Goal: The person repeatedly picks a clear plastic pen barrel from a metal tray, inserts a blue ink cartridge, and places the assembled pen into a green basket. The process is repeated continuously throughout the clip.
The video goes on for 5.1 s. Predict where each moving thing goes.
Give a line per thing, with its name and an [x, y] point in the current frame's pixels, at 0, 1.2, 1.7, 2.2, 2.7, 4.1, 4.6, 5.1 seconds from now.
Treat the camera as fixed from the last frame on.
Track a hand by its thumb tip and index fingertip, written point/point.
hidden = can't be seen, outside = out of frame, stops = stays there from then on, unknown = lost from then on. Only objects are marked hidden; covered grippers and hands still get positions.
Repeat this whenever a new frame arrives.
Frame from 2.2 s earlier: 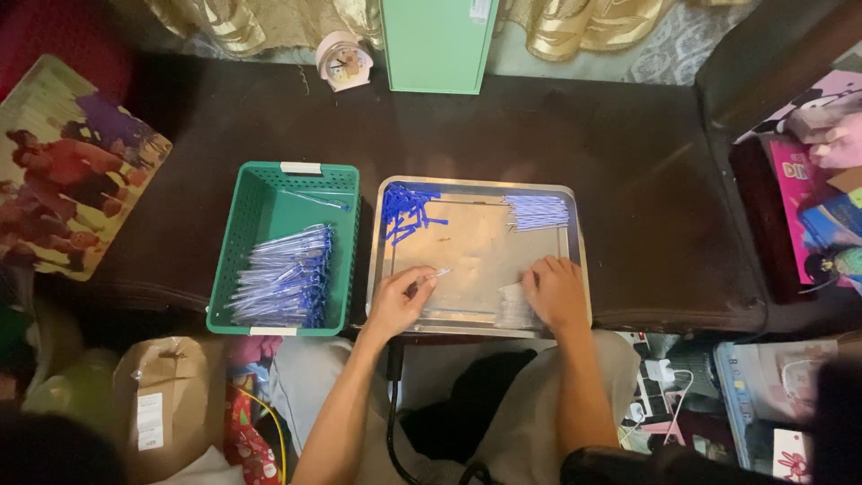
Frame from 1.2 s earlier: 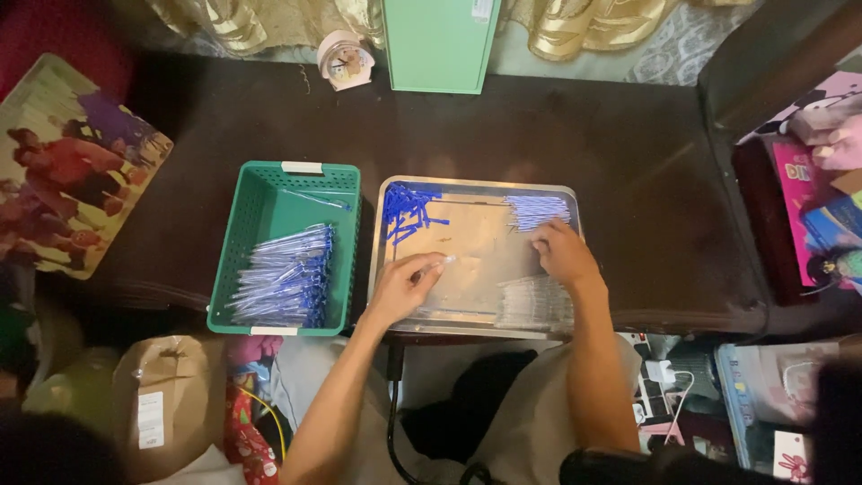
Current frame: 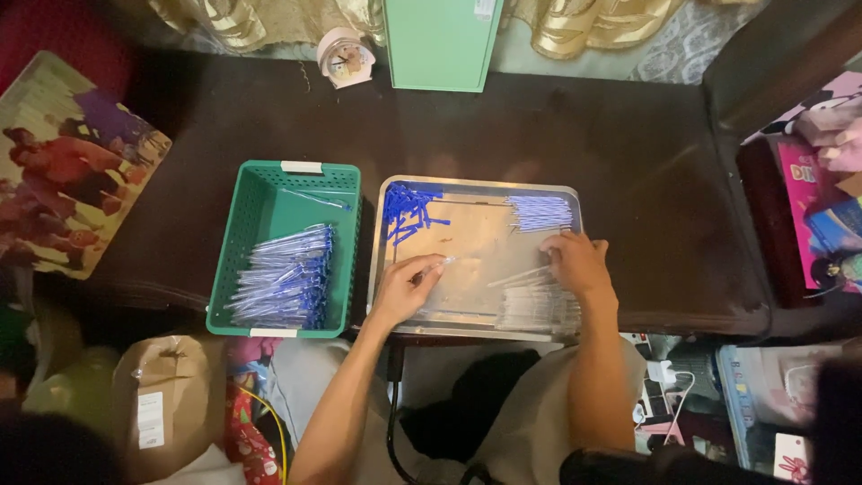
blue ink cartridge: hidden hidden [529, 238] [485, 256] [488, 259] [438, 273] [425, 264] [420, 262]
left hand: [438, 271]/[444, 263] [439, 273]/[444, 264] [439, 270]/[444, 262] [448, 274]/[462, 259] [445, 278]/[464, 258] [446, 280]/[456, 266] [435, 267]/[441, 257] [428, 263]/[436, 255]
right hand: [554, 254]/[542, 254] [539, 240]/[541, 237] [538, 243]/[538, 239] [497, 261]/[491, 255] [493, 264]/[486, 261] [489, 231]/[479, 216] [452, 232]/[452, 212] [455, 230]/[455, 227]

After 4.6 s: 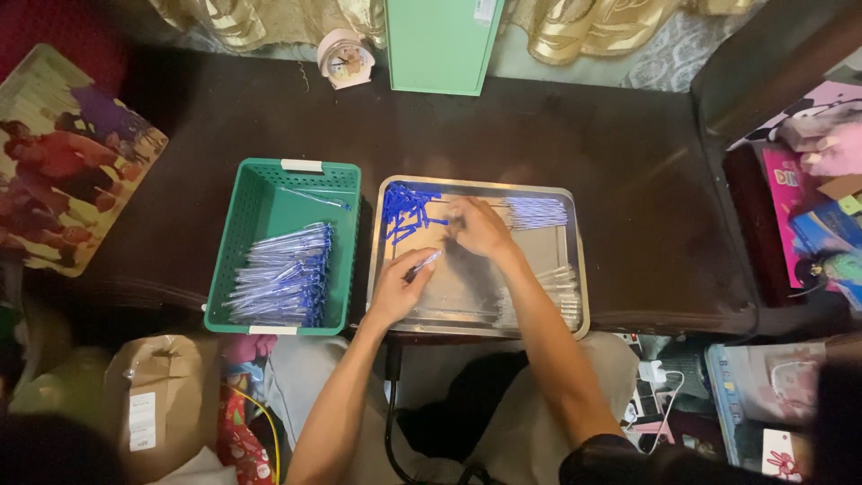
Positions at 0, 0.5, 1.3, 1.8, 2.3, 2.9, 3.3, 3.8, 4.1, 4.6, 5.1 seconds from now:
clear pen barrel: [422, 265] [416, 263] [422, 263] [428, 263] [428, 264] [429, 271] [425, 272] [426, 268] [348, 245] hidden hidden
blue pen cap: [436, 221] [438, 224] [456, 254] [458, 255] [456, 256] [442, 267] [436, 267] [443, 263] [371, 240] hidden hidden
left hand: [434, 266]/[440, 257] [427, 263]/[435, 254] [433, 267]/[441, 256] [435, 267]/[446, 256] [433, 268]/[440, 259] [438, 274]/[444, 267] [436, 275]/[437, 267] [433, 271]/[439, 264] [354, 252]/[364, 242] [283, 270]/[294, 262] [275, 272]/[298, 262]
right hand: [450, 232]/[450, 212] [453, 230]/[452, 227] [471, 254]/[463, 252] [474, 257]/[466, 254] [470, 256]/[462, 254] [459, 266]/[447, 260] [453, 268]/[443, 260] [459, 262]/[450, 250] [489, 243]/[481, 239] [499, 235]/[492, 233] [511, 230]/[504, 227]

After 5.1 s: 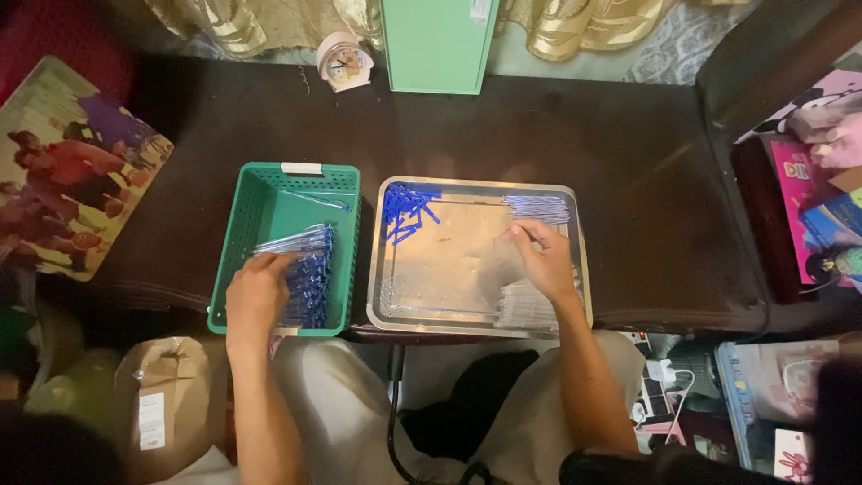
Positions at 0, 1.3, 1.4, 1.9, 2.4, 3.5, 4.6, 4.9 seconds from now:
left hand: [277, 272]/[300, 262] [460, 276]/[474, 261] [485, 279]/[499, 270] [527, 279]/[519, 278] [539, 286]/[530, 278] [400, 281]/[426, 250] [437, 274]/[439, 260] [438, 274]/[440, 262]
right hand: [511, 228]/[504, 225] [520, 226]/[514, 222] [523, 225]/[518, 220] [531, 224]/[524, 219] [530, 224]/[523, 219] [494, 252]/[491, 231] [481, 261]/[477, 255] [481, 259]/[477, 252]

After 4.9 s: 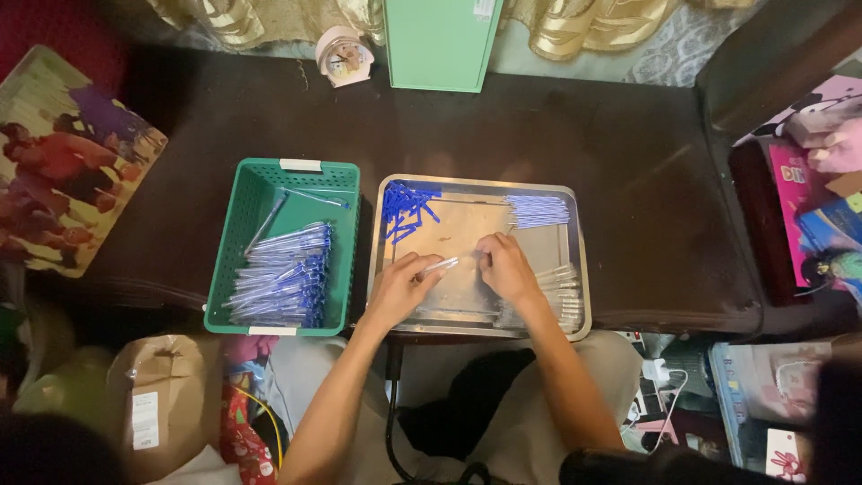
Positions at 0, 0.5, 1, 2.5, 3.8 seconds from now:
right hand: [483, 260]/[479, 252] [485, 251]/[484, 244] [487, 269]/[479, 250] [508, 250]/[505, 244] [466, 265]/[475, 259]

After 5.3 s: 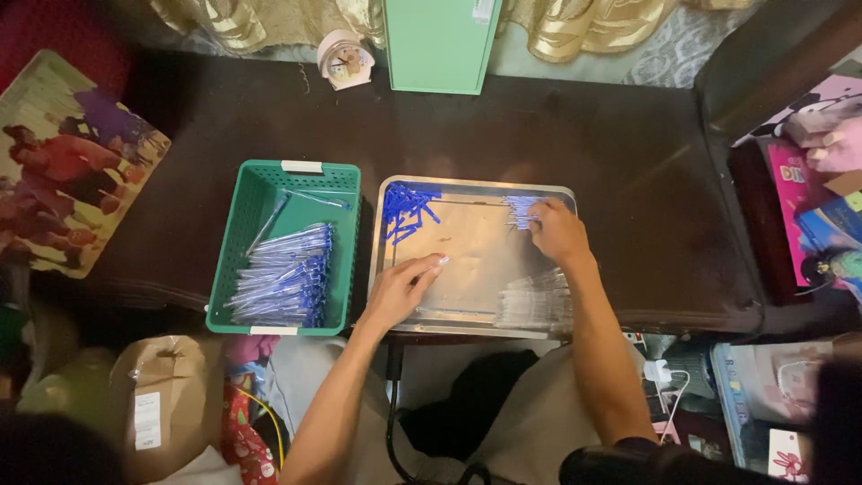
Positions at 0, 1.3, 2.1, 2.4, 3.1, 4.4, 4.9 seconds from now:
blue ink cartridge: hidden [504, 235] [459, 264] [458, 265] [437, 273] hidden hidden
right hand: [533, 226]/[530, 218] [509, 238]/[505, 231] [464, 268]/[456, 263] [464, 267]/[455, 264] [454, 271]/[449, 254] [436, 221]/[438, 215] [446, 227]/[444, 208]

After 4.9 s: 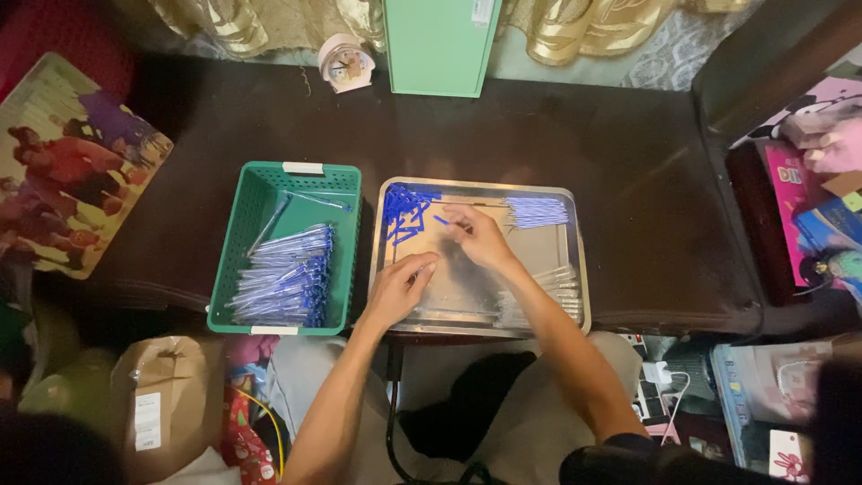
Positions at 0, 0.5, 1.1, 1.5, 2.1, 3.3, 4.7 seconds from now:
blue pen cap: [442, 221] [466, 255] [456, 261] [457, 260] [457, 264] [437, 267] [435, 268]
right hand: [447, 228]/[445, 210] [458, 260]/[461, 252] [447, 264]/[451, 255] [445, 264]/[450, 259] [439, 269]/[443, 265] [447, 264]/[442, 245] [442, 266]/[440, 257]

